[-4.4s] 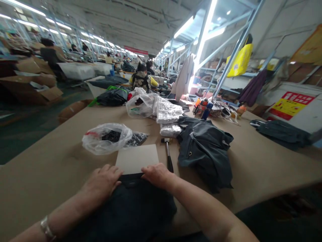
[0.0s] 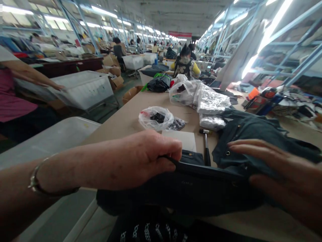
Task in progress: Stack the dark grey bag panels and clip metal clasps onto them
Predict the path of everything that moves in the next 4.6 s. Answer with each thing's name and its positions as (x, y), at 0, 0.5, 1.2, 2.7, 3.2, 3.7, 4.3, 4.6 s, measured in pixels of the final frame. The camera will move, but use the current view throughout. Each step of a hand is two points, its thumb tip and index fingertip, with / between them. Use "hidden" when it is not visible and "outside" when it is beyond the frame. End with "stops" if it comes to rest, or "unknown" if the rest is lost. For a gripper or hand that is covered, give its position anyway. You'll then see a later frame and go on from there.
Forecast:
dark grey bag panel: hidden (167, 158) (164, 175) (174, 141) stops
dark grey bag panel: (257, 141) (257, 141) (257, 141) (252, 159) (194, 136) (162, 184) (167, 175) (167, 180)
left hand: (168, 164)/(168, 170) (157, 166)/(153, 170) (163, 151)/(161, 153) (175, 163)/(182, 159) (192, 142)/(200, 133) (162, 150)/(156, 154) (173, 157)/(178, 157) (174, 161)/(180, 161)

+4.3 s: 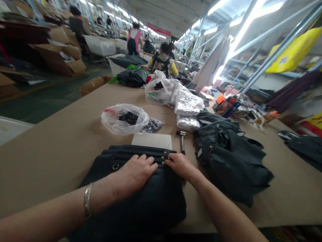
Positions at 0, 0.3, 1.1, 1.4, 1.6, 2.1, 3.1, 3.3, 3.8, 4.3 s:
dark grey bag panel: (234, 161) (234, 161) (235, 162) (225, 147) (201, 161) hidden (137, 201) (148, 196) stops
dark grey bag panel: hidden hidden hidden hidden hidden hidden (248, 200) (248, 200) (248, 200) (254, 182)
right hand: (168, 161)/(170, 163) (209, 148)/(204, 151) (232, 136)/(222, 135) (249, 122)/(240, 120) (241, 131)/(242, 132) (214, 224)/(213, 207) (165, 168)/(170, 165) (184, 172)/(185, 159) (271, 212)/(278, 201) (275, 157)/(265, 157)

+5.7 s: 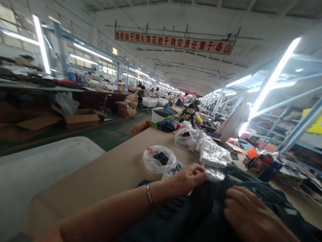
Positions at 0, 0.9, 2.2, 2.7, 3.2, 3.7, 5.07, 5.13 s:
dark grey bag panel: (204, 212) outside outside outside stops
dark grey bag panel: hidden hidden outside outside outside (224, 233) (229, 236) (224, 233)
left hand: (207, 175)/(206, 176) outside (175, 235)/(182, 230) (175, 224)/(182, 216) (213, 213)/(212, 220) (215, 192)/(207, 200) (229, 177)/(235, 176) (226, 176)/(231, 174)
right hand: (236, 213)/(230, 221) outside (195, 220)/(200, 228) outside (283, 221)/(276, 221) (195, 225)/(190, 223) (230, 216)/(206, 200) (231, 218)/(206, 201)

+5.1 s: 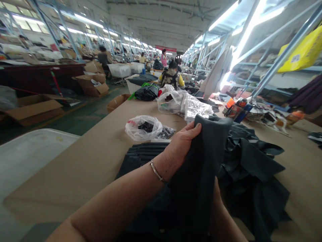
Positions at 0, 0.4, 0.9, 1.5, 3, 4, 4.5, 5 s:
dark grey bag panel: (201, 171) (195, 174) (145, 217) (155, 195) (161, 199) (160, 191) stops
dark grey bag panel: hidden hidden hidden hidden hidden (241, 171) (254, 166) (209, 167)
left hand: (202, 126)/(207, 124) (165, 130)/(167, 122) (129, 183)/(118, 191) (147, 161)/(144, 162) (163, 164)/(159, 166) (166, 178)/(174, 175) (172, 178)/(176, 177) (207, 162)/(200, 151)
right hand: (207, 159)/(188, 153) (204, 160)/(206, 153) (195, 205)/(190, 200) (181, 160)/(185, 165) (185, 164)/(189, 171) (229, 153)/(228, 139) (264, 133)/(257, 141) (229, 138)/(216, 147)

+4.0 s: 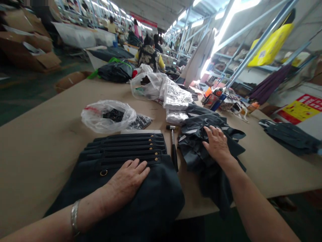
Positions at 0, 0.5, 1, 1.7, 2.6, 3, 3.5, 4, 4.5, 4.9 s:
dark grey bag panel: (214, 158) (225, 153) (185, 161) (177, 163) (189, 164) (177, 203) outside (128, 214) (128, 200) (128, 200)
left hand: (138, 176)/(149, 171) (145, 175)/(150, 173) (184, 156)/(177, 144) (176, 159)/(169, 159) (176, 153)/(179, 138) (161, 156)/(160, 155) (115, 234)/outside (129, 169)/(123, 169) (133, 183)/(143, 175) (134, 176)/(141, 168)
right hand: (205, 142)/(205, 128) (236, 123)/(229, 129) (207, 128)/(194, 137) (203, 126)/(192, 129) (196, 146)/(184, 133) (208, 140)/(197, 121) (217, 216)/(200, 193) (161, 163)/(166, 169) (172, 149)/(172, 150) (207, 131)/(204, 130)

